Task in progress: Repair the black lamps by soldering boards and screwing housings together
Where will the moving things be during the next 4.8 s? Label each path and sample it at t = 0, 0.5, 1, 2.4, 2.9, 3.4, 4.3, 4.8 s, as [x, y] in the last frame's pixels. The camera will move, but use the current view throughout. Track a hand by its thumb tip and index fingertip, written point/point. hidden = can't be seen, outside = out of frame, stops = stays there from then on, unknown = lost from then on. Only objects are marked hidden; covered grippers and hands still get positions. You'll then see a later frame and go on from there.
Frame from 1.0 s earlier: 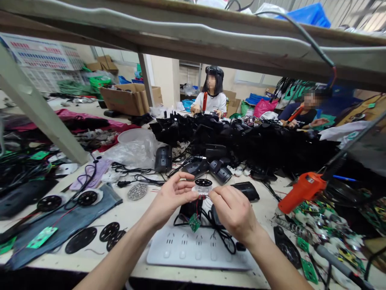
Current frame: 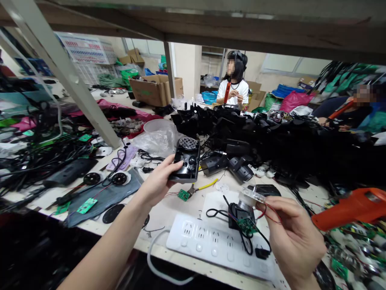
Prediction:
round motor and disc module with wired green circuit board: [249, 199] [233, 198] [229, 195] [204, 202] [203, 203] stops
black lamp housing with faceted lens: [186, 160] [221, 207] [202, 185] [195, 214] [196, 215] [196, 216] [198, 216] [200, 209]
black power cord with plug: [241, 234] [245, 242] [241, 236] [238, 240] [251, 241] [265, 242] stops
left hand: [185, 163]/[185, 159] [218, 192]/[220, 183] [194, 176]/[203, 170] [194, 190]/[209, 198] [194, 190]/[208, 198] [194, 191]/[208, 201] [195, 190]/[209, 200] [194, 192]/[202, 185]
right hand: [264, 206]/[265, 206] [246, 201]/[247, 203] [240, 200]/[243, 201] [214, 200]/[217, 203] [213, 202]/[216, 205] [213, 206]/[214, 209] [212, 203]/[213, 207] [216, 205]/[213, 210]

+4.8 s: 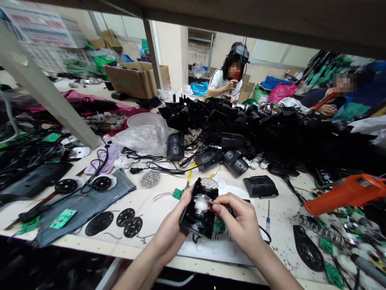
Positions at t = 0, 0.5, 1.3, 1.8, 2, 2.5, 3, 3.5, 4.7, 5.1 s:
round motor and disc module with wired green circuit board: [202, 205] [198, 205] [195, 196] [197, 195] [195, 193] [201, 196] [198, 190] stops
black lamp housing with faceted lens: [200, 209] [199, 206] [193, 195] [196, 194] [194, 191] [200, 194] [195, 189] stops
black power cord with plug: [265, 234] [265, 235] [222, 205] [263, 234] [212, 223] [210, 236] [241, 229] [220, 219] [265, 234] [264, 233]
left hand: [191, 191]/[199, 183] [204, 202]/[197, 181] [191, 184]/[191, 179] [194, 181]/[193, 177] [192, 180]/[188, 173] [199, 183]/[196, 174] [193, 178]/[190, 173] [195, 188]/[187, 173] [200, 206]/[182, 174] [203, 203]/[182, 174]
right hand: [216, 204]/[213, 210] [215, 210]/[205, 212] [228, 212]/[225, 209] [223, 213]/[218, 208] [228, 209]/[225, 206] [215, 209]/[206, 208] [210, 228]/[213, 222] [221, 209]/[214, 202] [218, 201]/[214, 207] [217, 199]/[212, 208]

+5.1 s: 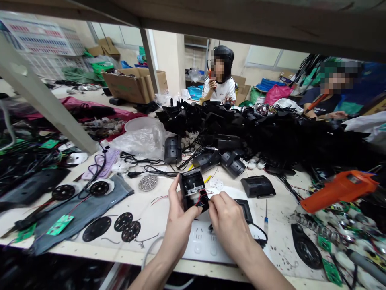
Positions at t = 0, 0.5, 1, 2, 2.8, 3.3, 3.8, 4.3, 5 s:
round motor and disc module with wired green circuit board: [195, 195] [187, 192] [185, 193] [188, 193] [186, 191] [189, 192] [189, 187] [194, 194] [195, 195]
black lamp housing with faceted lens: [194, 192] [186, 189] [185, 190] [187, 191] [186, 189] [188, 189] [189, 188] [194, 199] [194, 197]
black power cord with plug: [260, 232] [256, 229] [255, 234] [252, 235] [254, 235] [251, 236] [252, 237] [256, 234] [216, 234]
left hand: [199, 205]/[179, 176] [192, 199]/[169, 175] [192, 200]/[169, 175] [192, 204]/[171, 178] [192, 198]/[168, 175] [192, 201]/[175, 177] [190, 199]/[182, 177] [194, 209]/[191, 188] [187, 190]/[197, 188]
right hand: [213, 200]/[210, 209] [200, 212]/[203, 199] [212, 199]/[205, 195] [207, 205]/[196, 195] [203, 203]/[201, 203] [200, 208]/[199, 207] [206, 210]/[198, 203] [207, 224]/[204, 224] [205, 226]/[202, 218]

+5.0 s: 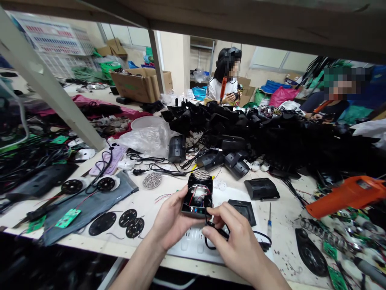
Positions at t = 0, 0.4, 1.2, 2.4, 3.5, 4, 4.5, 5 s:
black lamp housing with faceted lens: [198, 197] [198, 197] [195, 200] [206, 202] [207, 201] [208, 202] [210, 204] [211, 205]
black curved housing cover: [262, 189] [262, 189] [260, 188] [210, 192] [209, 193] [211, 195] [212, 197] [214, 198]
black power cord with plug: [220, 234] [220, 234] [232, 237] [234, 241] stops
left hand: [191, 189]/[201, 188] [199, 216]/[202, 196] [203, 225]/[198, 193] [210, 233]/[209, 197] [213, 231]/[209, 189] [215, 232]/[207, 182] [219, 238]/[211, 185] [220, 239]/[212, 185]
right hand: [209, 225]/[206, 218] [207, 227]/[205, 215] [261, 183]/[269, 178] [216, 219]/[214, 178] [215, 216]/[212, 180] [216, 217]/[214, 181] [219, 220]/[216, 183] [220, 221]/[217, 183]

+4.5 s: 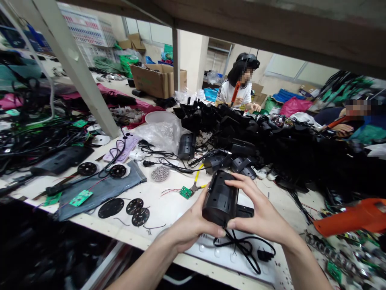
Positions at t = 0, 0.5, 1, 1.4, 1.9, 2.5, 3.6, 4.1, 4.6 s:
black lamp housing with faceted lens: [218, 205] [219, 205] [221, 203] [220, 204] [213, 202] [202, 190] [191, 209] [203, 221] [210, 211]
black curved housing cover: [221, 198] [222, 199] [224, 196] [223, 197] [216, 197] [204, 189] [192, 204] [203, 230] [209, 215]
black power cord with plug: [239, 243] [241, 243] [242, 242] [241, 244] [243, 244] [264, 243] [259, 241] [263, 241] [269, 241]
left hand: [226, 239]/[218, 186] [226, 240]/[220, 186] [227, 234]/[221, 185] [225, 232]/[223, 190] [211, 190]/[216, 191] [198, 200]/[202, 187] [196, 238]/[191, 205] [204, 252]/[195, 204] unknown
right hand: [226, 222]/[226, 185] [227, 222]/[226, 185] [229, 218]/[228, 182] [226, 221]/[225, 184] [220, 200]/[213, 181] [217, 208]/[220, 195] [208, 220]/[212, 201] [192, 239]/[218, 195] [203, 222]/[220, 193]

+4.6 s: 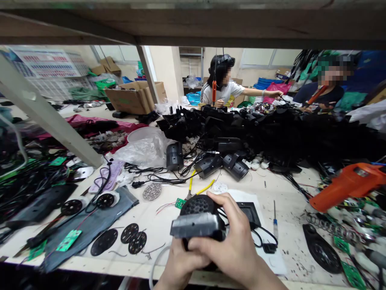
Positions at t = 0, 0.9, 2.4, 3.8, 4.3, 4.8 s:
black lamp housing with faceted lens: [199, 221] [200, 213] [203, 232] outside outside hidden
black curved housing cover: [199, 226] [202, 213] [205, 229] outside outside hidden
black power cord with plug: [261, 237] [227, 235] [246, 263] [272, 273] [267, 272] hidden
right hand: [194, 234]/[206, 199] [214, 202]/[213, 183] [279, 254]/[276, 232] outside outside outside

